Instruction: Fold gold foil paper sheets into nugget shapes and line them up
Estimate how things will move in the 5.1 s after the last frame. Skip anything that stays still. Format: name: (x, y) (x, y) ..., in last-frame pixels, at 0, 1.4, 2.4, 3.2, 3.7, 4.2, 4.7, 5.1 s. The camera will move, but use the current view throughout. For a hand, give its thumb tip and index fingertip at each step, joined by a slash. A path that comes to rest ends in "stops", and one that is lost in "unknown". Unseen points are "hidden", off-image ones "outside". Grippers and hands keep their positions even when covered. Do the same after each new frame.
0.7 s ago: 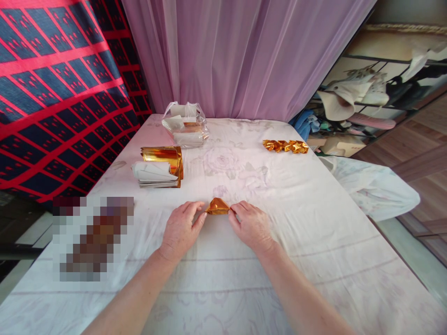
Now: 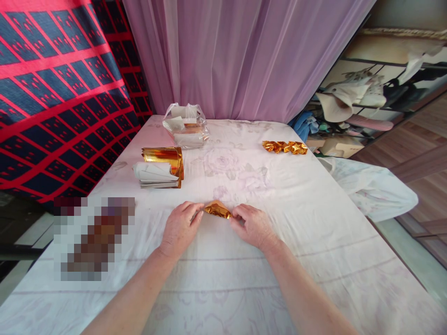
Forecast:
folded gold foil nugget: (218, 209) (261, 146) stops
gold foil paper sheet: hidden hidden hidden hidden hidden (162, 159) (171, 160) (196, 166)
left hand: (199, 211)/(204, 207) (190, 198)/(189, 200) (188, 198)/(189, 199) (197, 196)/(199, 201) (149, 191)/(164, 198) (144, 191)/(161, 197) stops
right hand: (233, 218)/(234, 221) (263, 155)/(262, 157) (256, 165)/(260, 162) (256, 200)/(250, 199) (213, 186)/(203, 180) (177, 175)/(174, 176) (181, 175)/(179, 176) (207, 180)/(204, 181)

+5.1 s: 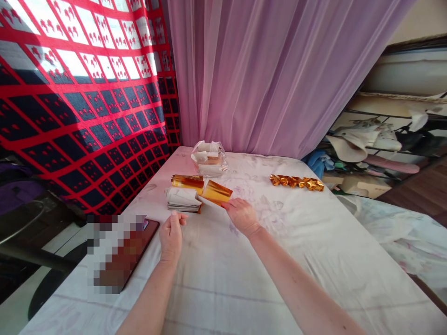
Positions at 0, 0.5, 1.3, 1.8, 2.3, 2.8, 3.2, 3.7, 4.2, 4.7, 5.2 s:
gold foil paper sheet: (216, 194) (234, 217) (233, 220) (240, 203) (248, 243) (251, 264) (250, 265) (245, 250) stops
left hand: (174, 211)/(186, 219) (219, 232)/(221, 223) (222, 237)/(225, 238) (213, 227)/(208, 211) (215, 234)/(226, 224) (238, 260)/(246, 251) (241, 262)/(246, 262) (230, 247)/(235, 225) (252, 280)/(255, 254) stops
right hand: (226, 208)/(222, 209) (267, 221)/(258, 211) (247, 209)/(242, 207) (271, 206)/(264, 202) (277, 262)/(265, 257) (281, 289)/(269, 289) (278, 287)/(268, 286) (262, 247)/(256, 244) (262, 246)/(257, 243) (262, 247)/(257, 239) (262, 246)/(257, 238)

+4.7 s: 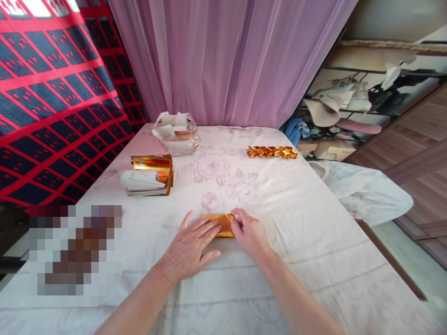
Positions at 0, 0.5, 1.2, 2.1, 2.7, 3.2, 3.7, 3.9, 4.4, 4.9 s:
gold foil paper sheet: (219, 225) (219, 226) (219, 226) (220, 227) (220, 228) (221, 228) (214, 220) (212, 212) (209, 222) (209, 223)
left hand: (219, 254)/(223, 228) (220, 255)/(223, 229) (220, 254)/(222, 230) (220, 252)/(221, 231) (218, 251)/(220, 231) (219, 251)/(222, 231) (196, 220)/(193, 200) (195, 217)/(193, 203) (195, 217)/(192, 214) (194, 217)/(193, 218)
right hand: (234, 220)/(229, 213) (233, 219)/(230, 212) (233, 220)/(230, 212) (233, 220)/(231, 215) (234, 220)/(231, 219) (233, 220)/(231, 220) (229, 214)/(229, 217) (228, 212)/(229, 215) (226, 216)/(228, 218) (226, 215)/(228, 218)

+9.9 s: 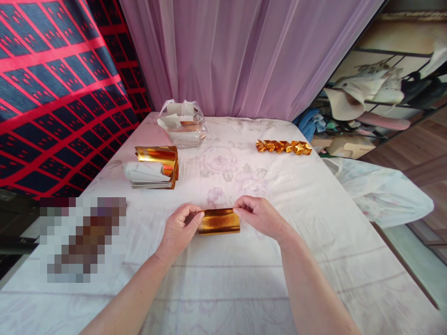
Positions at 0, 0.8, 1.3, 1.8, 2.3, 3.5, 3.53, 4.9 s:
right hand: (237, 211)/(237, 216) (237, 210)/(237, 215) (237, 211)/(237, 216) (235, 211)/(234, 216) (233, 211)/(230, 215) (231, 214)/(222, 220) (231, 214)/(222, 220) (214, 229)/(220, 218)

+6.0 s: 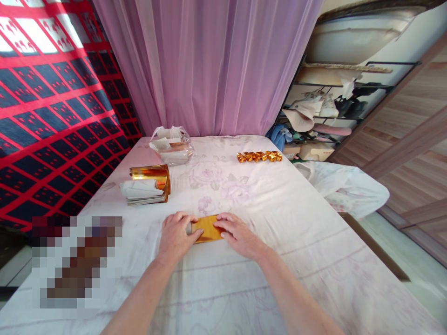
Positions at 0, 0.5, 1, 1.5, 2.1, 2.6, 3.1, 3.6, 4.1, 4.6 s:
left hand: (199, 229)/(197, 222) (200, 230)/(197, 221) (206, 236)/(198, 222) (203, 238)/(198, 221) (194, 241)/(197, 223) (203, 239)/(198, 223) stops
right hand: (223, 233)/(211, 227) (225, 234)/(213, 228) (224, 233)/(213, 229) (225, 233)/(212, 229) (225, 233)/(214, 229) (210, 233)/(214, 229) (215, 236)/(217, 226) (222, 235)/(217, 228) (232, 234)/(219, 230) (217, 232)/(212, 234)

